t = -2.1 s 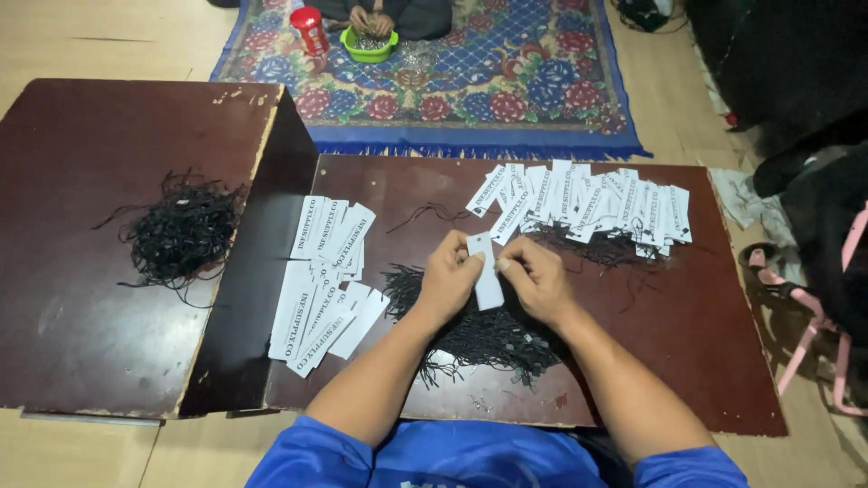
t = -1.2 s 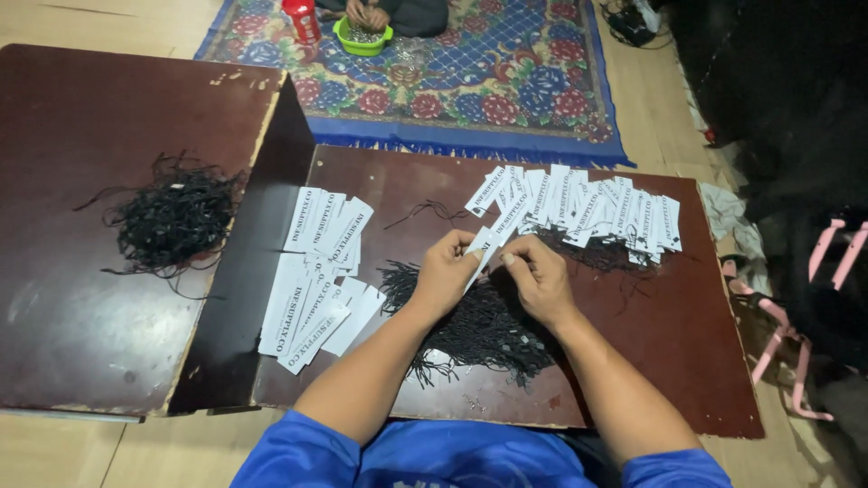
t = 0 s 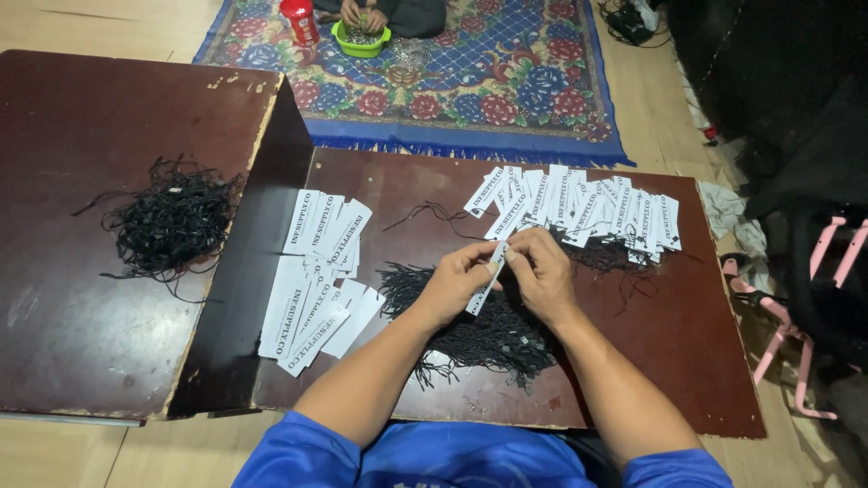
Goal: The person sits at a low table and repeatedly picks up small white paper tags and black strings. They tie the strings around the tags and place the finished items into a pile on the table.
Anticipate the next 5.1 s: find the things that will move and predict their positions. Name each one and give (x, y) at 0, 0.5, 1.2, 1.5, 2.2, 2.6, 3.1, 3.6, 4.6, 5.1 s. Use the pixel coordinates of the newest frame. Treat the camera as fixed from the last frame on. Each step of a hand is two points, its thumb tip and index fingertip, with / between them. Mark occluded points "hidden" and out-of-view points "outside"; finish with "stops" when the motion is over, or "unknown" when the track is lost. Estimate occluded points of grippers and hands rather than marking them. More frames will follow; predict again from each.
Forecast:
white paper tag: (487, 278) (484, 279) (484, 280) (483, 282) (480, 293) (487, 296) (492, 296) (493, 296) (491, 295) (490, 282)
left hand: (496, 266)/(503, 242) (491, 260)/(501, 243) (493, 258)/(502, 243) (494, 260)/(502, 246) (493, 261)/(494, 260) (491, 259)/(490, 265) (491, 259)/(490, 264) (491, 260)/(491, 263) (481, 254)/(483, 261) (475, 245)/(474, 253)
right hand: (508, 248)/(511, 255) (506, 252)/(508, 258) (504, 253)/(508, 260) (505, 253)/(508, 259) (497, 262)/(500, 267) (496, 261)/(496, 266) (497, 261)/(495, 261) (498, 258)/(495, 259) (494, 272)/(484, 257) (515, 258)/(513, 254)

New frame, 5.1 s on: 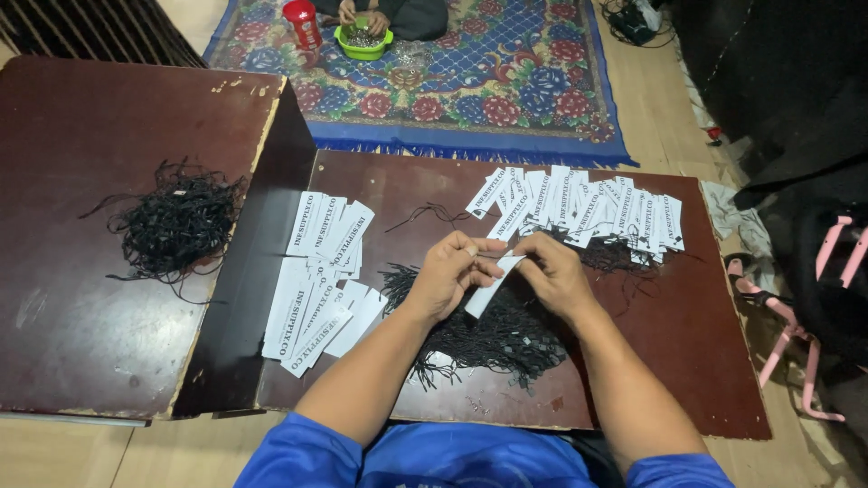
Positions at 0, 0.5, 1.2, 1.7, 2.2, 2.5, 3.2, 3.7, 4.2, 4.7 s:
white paper tag: (492, 283) (510, 240) (535, 208) (557, 195) (616, 191) (640, 195) (620, 210) hidden hidden hidden
thin black string: (496, 252) (506, 268) (526, 256) (542, 246) (599, 244) (620, 245) hidden hidden hidden hidden
left hand: (477, 246)/(476, 254) (477, 255)/(482, 245) (473, 250)/(466, 255) (474, 248)/(468, 256) (475, 256)/(474, 251) (462, 245)/(461, 239) (446, 234)/(449, 230) (445, 237)/(448, 231) (462, 246)/(465, 242) (492, 268)/(496, 251)
right hand: (517, 259)/(515, 255) (520, 255)/(522, 256) (539, 237)/(539, 237) (559, 230)/(555, 233) (624, 221)/(631, 210) (650, 224)/(656, 211) (583, 225)/(578, 222) (529, 280)/(537, 274) (537, 285)/(540, 281) (542, 280)/(547, 276)

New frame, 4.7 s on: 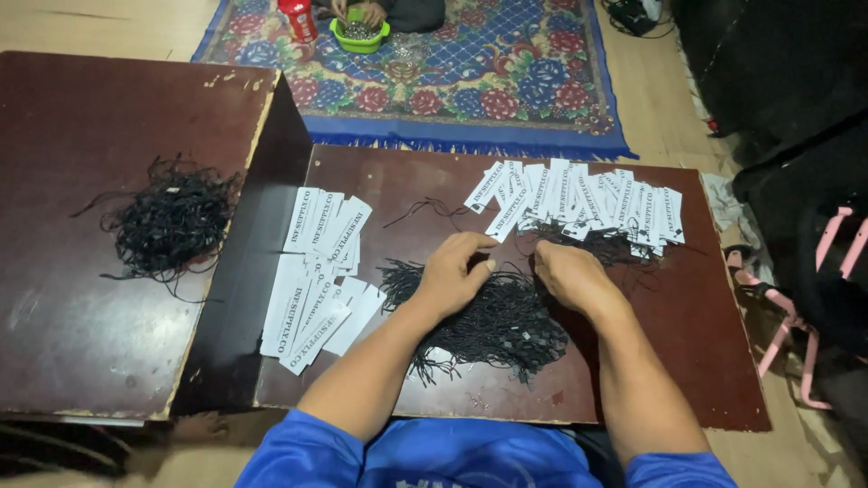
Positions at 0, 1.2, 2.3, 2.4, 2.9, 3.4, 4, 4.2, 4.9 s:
thin black string: hidden hidden hidden hidden (493, 260) (492, 263) (496, 259) (496, 262) (537, 252)
left hand: (492, 263)/(496, 246) (470, 243)/(477, 244) (472, 248)/(468, 247) (484, 253)/(482, 254) (489, 261)/(493, 256) (487, 257)/(494, 249) (488, 255)/(488, 244) (498, 270)/(496, 253) (484, 274)/(484, 264)
right hand: (542, 275)/(547, 271) (572, 233)/(568, 224) (548, 258)/(543, 252) (540, 247)/(537, 231) (498, 261)/(489, 253) (487, 273)/(488, 266) (497, 253)/(495, 253) (501, 255)/(500, 256) (554, 228)/(561, 228)

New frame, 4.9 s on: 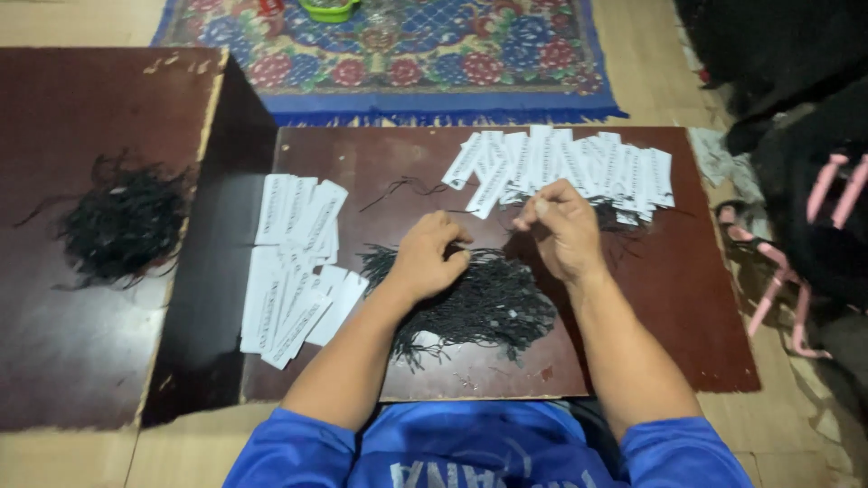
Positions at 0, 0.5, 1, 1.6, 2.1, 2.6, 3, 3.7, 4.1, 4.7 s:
white paper tag: (319, 214) (319, 214) (307, 201) (305, 187) (441, 207) (489, 223) (483, 234) (473, 258) stops
thin black string: (519, 228) (498, 240) (494, 241) (487, 242) (496, 240) (494, 235) (488, 235) hidden hidden hidden
left hand: (466, 254)/(466, 244) (334, 210)/(309, 201) (316, 211)/(305, 215) (307, 201)/(304, 201) (431, 216)/(446, 204) (474, 242)/(485, 215) (478, 244)/(487, 221) (480, 240)/(490, 221) (486, 245)/(491, 222) (479, 240)/(489, 223)
right hand: (536, 201)/(543, 200) (509, 213)/(509, 216) (502, 214)/(502, 219) (492, 224)/(490, 226) (495, 228)/(501, 223) (498, 220)/(499, 213) (491, 222)/(491, 222) (487, 226)/(487, 227) stops

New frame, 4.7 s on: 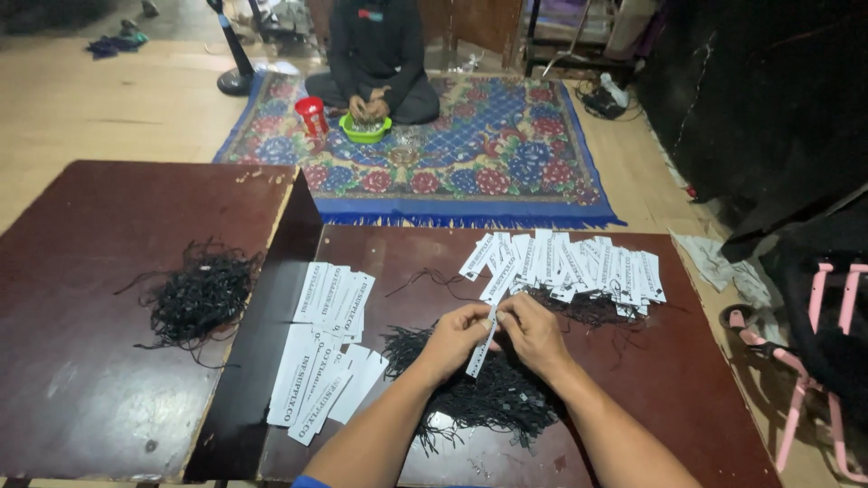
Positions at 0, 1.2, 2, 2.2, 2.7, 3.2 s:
left hand: (490, 323)/(499, 308) (487, 322)/(491, 311) (482, 319)/(487, 319) (482, 319)/(486, 323) (480, 317)/(483, 322) (468, 311)/(471, 313)
right hand: (498, 312)/(497, 314) (494, 316)/(496, 315) (489, 320)/(492, 322) (487, 320)/(488, 321) (485, 323)/(480, 318) (490, 329)/(487, 324)

